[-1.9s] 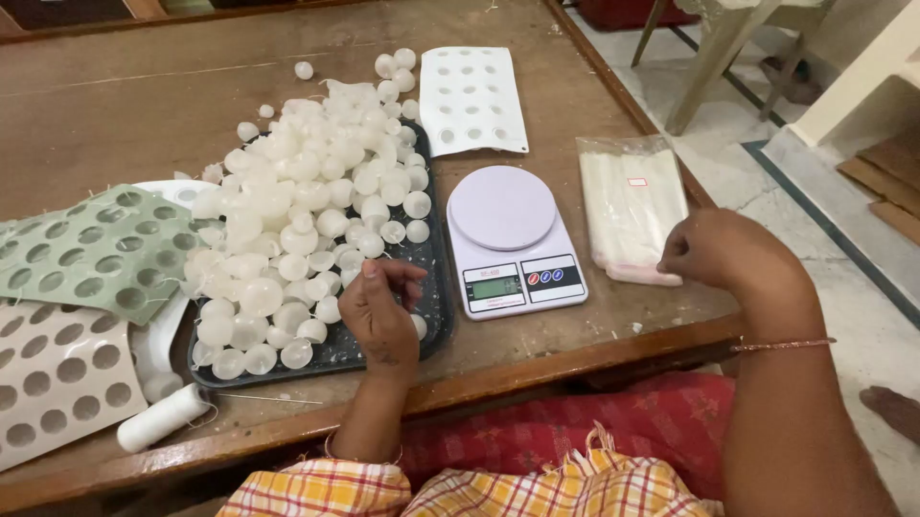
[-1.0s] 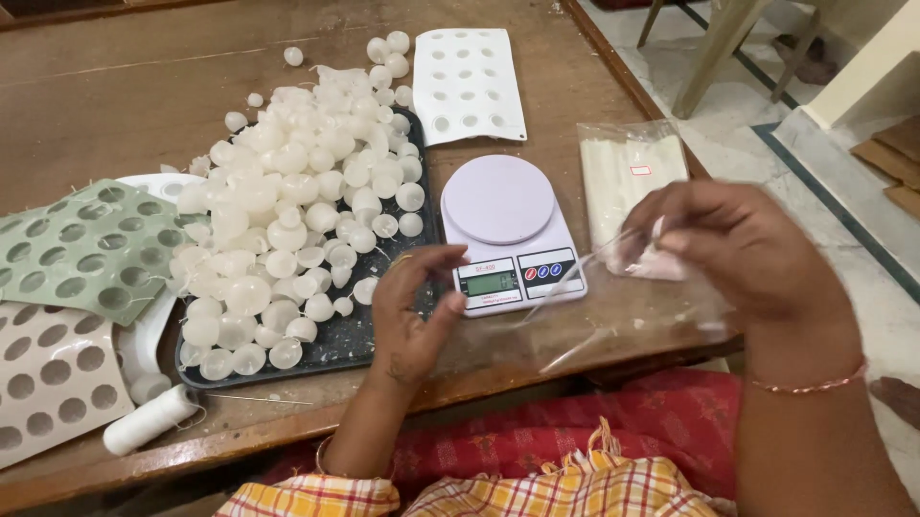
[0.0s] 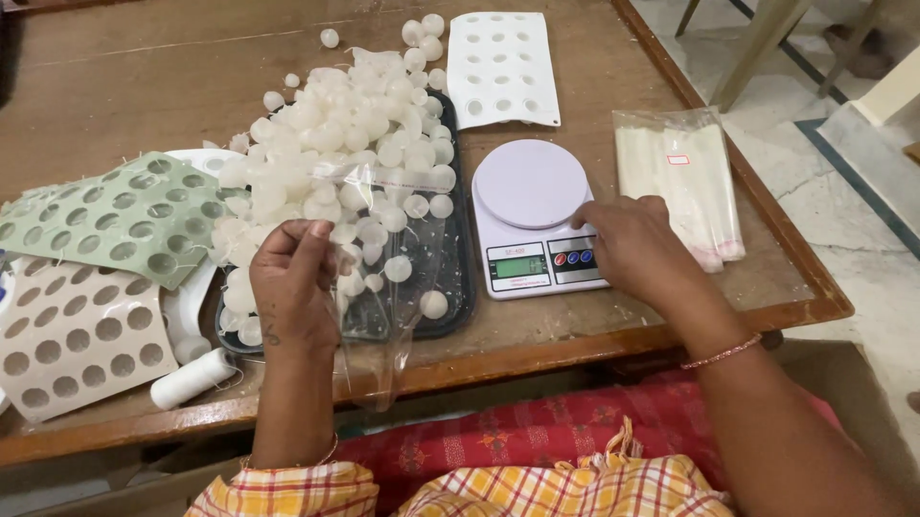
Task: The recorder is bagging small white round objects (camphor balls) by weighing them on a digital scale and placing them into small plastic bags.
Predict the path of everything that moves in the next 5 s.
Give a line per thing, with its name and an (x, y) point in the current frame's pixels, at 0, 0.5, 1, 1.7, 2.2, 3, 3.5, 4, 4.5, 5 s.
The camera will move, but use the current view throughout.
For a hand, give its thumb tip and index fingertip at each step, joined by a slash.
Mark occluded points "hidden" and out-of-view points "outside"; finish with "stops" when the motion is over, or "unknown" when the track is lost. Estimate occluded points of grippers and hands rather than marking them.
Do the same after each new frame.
small clear plastic bag: (381, 280) (371, 279) (371, 279) (426, 313) (329, 270) (462, 362) (489, 342) (492, 349) (443, 361) (453, 370)
left hand: (325, 225)/(327, 234) (297, 225)/(297, 230) (294, 225)/(298, 231) (436, 284)/(434, 276) (290, 222)/(298, 226) (454, 288)/(465, 295) (468, 312)/(503, 286) (482, 324)/(491, 307) (439, 327)/(434, 319) (467, 337)/(462, 328)
right hand: (604, 233)/(579, 224) (600, 229)/(564, 197) (610, 225)/(571, 174) (496, 308)/(489, 312) (623, 226)/(628, 216) (524, 268)/(488, 282) (511, 287)/(506, 293) (508, 291)/(501, 291) (493, 324)/(490, 321) (454, 184)/(467, 172)

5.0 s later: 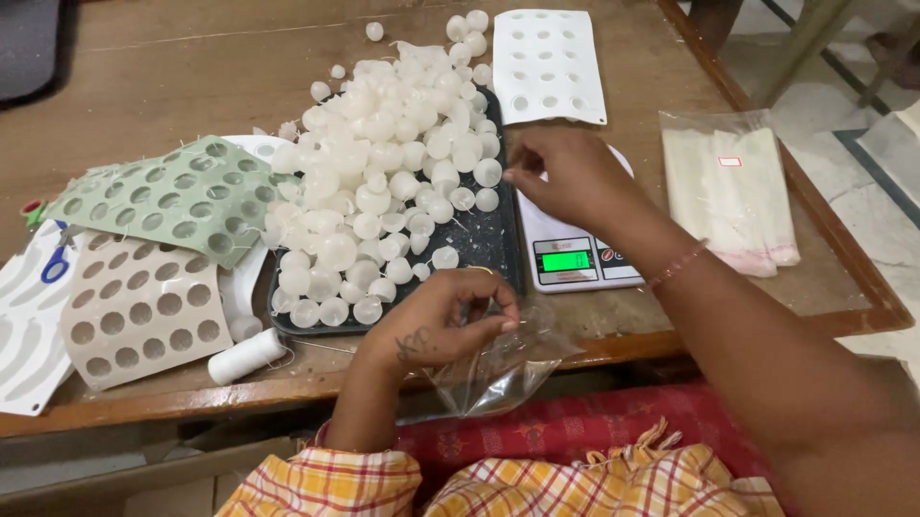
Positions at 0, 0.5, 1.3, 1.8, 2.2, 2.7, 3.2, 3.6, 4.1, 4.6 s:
white camphor ball: (487, 172) (509, 148) (569, 177) stops
white camphor ball: (464, 157) (464, 157) (488, 177) (534, 161) (537, 171) stops
white camphor ball: (487, 145) (487, 145) (487, 145) (487, 145) (487, 145) (482, 160) (587, 113) (584, 143) (580, 147) (575, 151)
right hand: (505, 179)/(517, 168) (510, 164)/(507, 126) (501, 193)/(486, 165) (543, 181)/(533, 154) (531, 161)/(527, 150) (491, 161)/(483, 148) (587, 136)/(591, 101) (607, 158)/(580, 134) (522, 143)/(487, 126) (431, 185)/(452, 147)

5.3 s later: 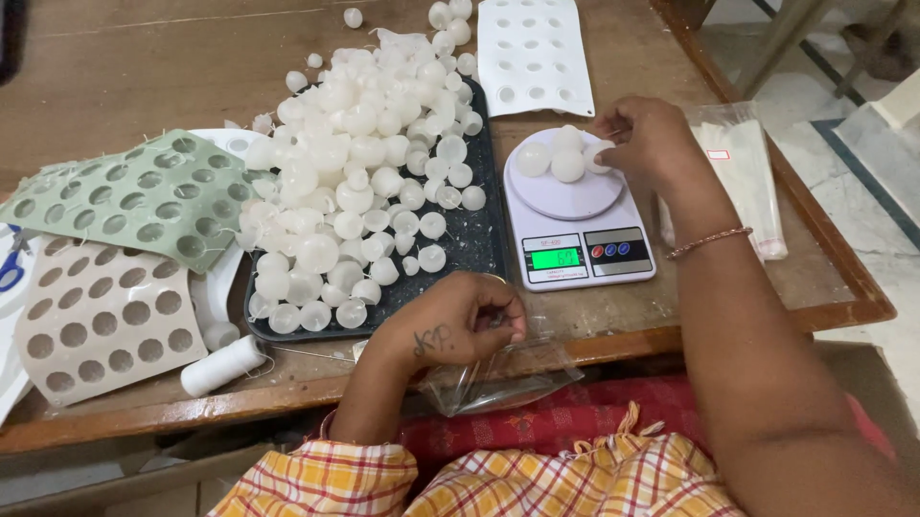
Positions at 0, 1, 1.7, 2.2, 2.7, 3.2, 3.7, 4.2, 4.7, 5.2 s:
small clear plastic bag: (500, 373) (498, 374) (496, 380) (499, 380) (499, 379) (501, 380) (502, 369) (445, 357) (471, 347) (487, 330)
white camphor ball: (473, 198) (467, 198) (601, 131) (595, 186) (595, 188) (595, 188) (595, 188) (595, 188) (595, 188) (591, 196)
left hand: (514, 341)/(517, 331) (514, 350)/(515, 340) (513, 350)/(516, 338) (515, 350)/(518, 339) (513, 351)/(518, 341) (515, 355)/(519, 343) (515, 329)/(512, 320) (473, 309)/(466, 295) (477, 319)/(497, 308) (472, 318)/(476, 313)
right hand: (601, 161)/(603, 128) (474, 179)/(453, 173) (603, 148)/(621, 115) (592, 202)/(614, 174) (660, 151)/(692, 137) (648, 166)/(670, 157) (578, 239)/(581, 225) (484, 380)/(474, 369) (504, 351)/(477, 341) (601, 186)/(604, 175)

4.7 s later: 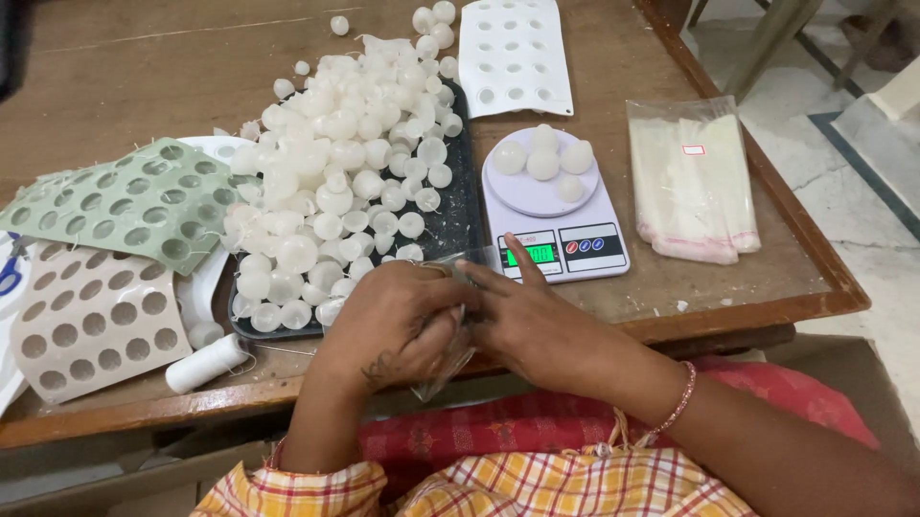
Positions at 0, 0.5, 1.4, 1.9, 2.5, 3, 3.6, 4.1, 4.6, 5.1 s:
small clear plastic bag: (448, 345) (462, 328) (444, 354) (446, 349) (442, 358) (428, 365) (432, 355) (413, 347) (426, 340) (455, 337)
white camphor ball: (576, 158) (576, 158) (576, 158) (580, 162) (466, 294) (457, 290) (489, 310) (457, 303) (456, 292) (452, 400)
white camphor ball: (569, 188) (568, 194) (453, 335) (445, 346) (444, 344) (437, 338) (455, 333) (414, 331) (432, 325) (446, 362)
left hand: (450, 317)/(471, 306) (446, 317)/(451, 311) (451, 315)/(456, 303) (446, 310)/(450, 304) (446, 306)/(447, 300) (442, 310)/(443, 302) (412, 279)/(409, 282) (384, 287)/(382, 284) (406, 295)/(407, 290) (409, 300)/(409, 292)
right hand: (484, 349)/(458, 339) (578, 185)/(581, 173) (481, 288)/(478, 280) (581, 178)/(582, 148) (470, 313)/(463, 281) (456, 305)/(450, 281) (474, 284)/(444, 277) (479, 262)/(474, 244) (480, 269)/(471, 255) (555, 172)/(551, 153)

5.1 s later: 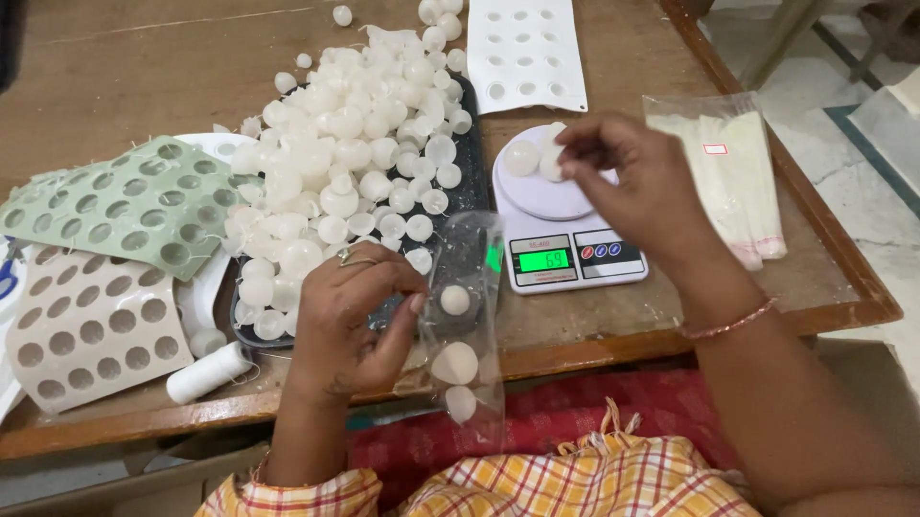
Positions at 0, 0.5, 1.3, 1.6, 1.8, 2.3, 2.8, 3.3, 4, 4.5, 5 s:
small clear plastic bag: (463, 337) (478, 352) (480, 352) (480, 354) (474, 355) (472, 354) (471, 358) (467, 358) (466, 357) (466, 364) (440, 357)
white camphor ball: (555, 164) (557, 167) (506, 212) (471, 316) (441, 353) (439, 351) (436, 351) (433, 353) (428, 354) (428, 359) hidden
white camphor ball: (520, 158) (520, 158) (520, 158) (520, 158) (520, 158) (520, 158) (520, 158) (520, 158) (516, 152) (489, 275) (461, 316)
white camphor ball: (555, 135) (555, 135) (555, 135) (555, 135) (556, 138) (559, 142) (488, 266) (475, 345) (471, 345) (471, 349) (442, 352)
white camphor ball: (460, 402) (461, 414) (466, 408) (465, 411) (464, 412) (460, 412) (453, 411) (451, 414) (447, 414) (444, 417) (399, 406)
white camphor ball: (454, 363) (458, 380) (470, 369) (470, 373) (468, 375) (469, 374) (464, 374) (465, 377) (462, 376) (463, 381) (427, 376)
left hand: (415, 299)/(416, 291) (468, 310)/(469, 301) (470, 303)/(477, 292) (472, 304)/(484, 292) (462, 300)/(473, 290) (466, 296)/(473, 285) (461, 297)/(472, 284) (462, 290)/(469, 284) (461, 287)/(466, 279) (467, 292)/(474, 280) (461, 283)/(462, 270)
right hand: (564, 167)/(561, 148) (566, 166)/(563, 147) (517, 230)/(520, 179) (498, 284)/(477, 261) (545, 174)/(531, 159) (558, 157)/(551, 122) (494, 288)/(489, 253) (526, 187)/(522, 179) (516, 169)/(523, 129) (489, 276)/(492, 261) (500, 331)/(477, 297)

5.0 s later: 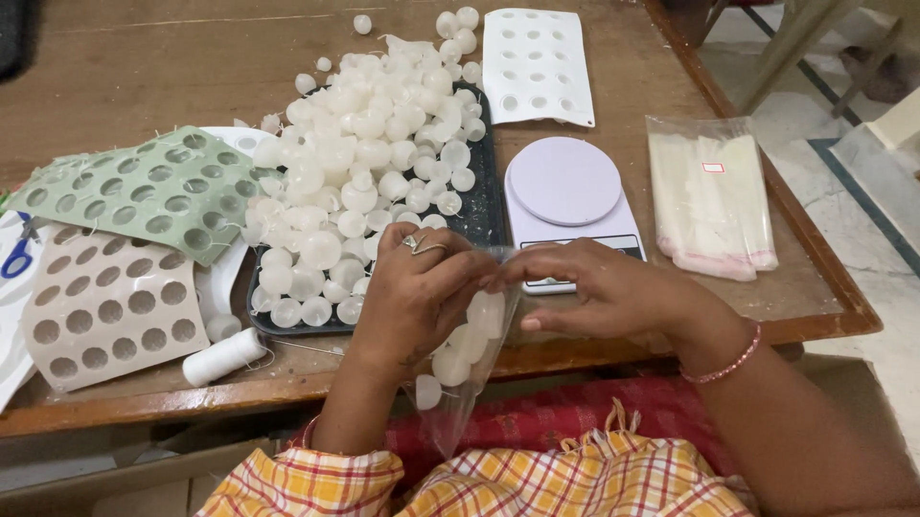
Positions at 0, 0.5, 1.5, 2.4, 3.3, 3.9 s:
small clear plastic bag: (463, 349) (505, 273) (722, 264) (801, 440) hidden hidden
white camphor ball: (427, 391) (538, 334) (743, 370) hidden hidden hidden
left hand: (486, 278)/(489, 265) (500, 286)/(435, 176) (683, 256)/(663, 205) (695, 370)/(735, 308) (490, 224)/(484, 198) (423, 245)/(415, 226)
right hand: (523, 326)/(499, 293) (543, 245)/(538, 240) (731, 305)/(691, 217) (824, 423)/(819, 420) (584, 233)/(576, 208) (688, 281)/(689, 244)

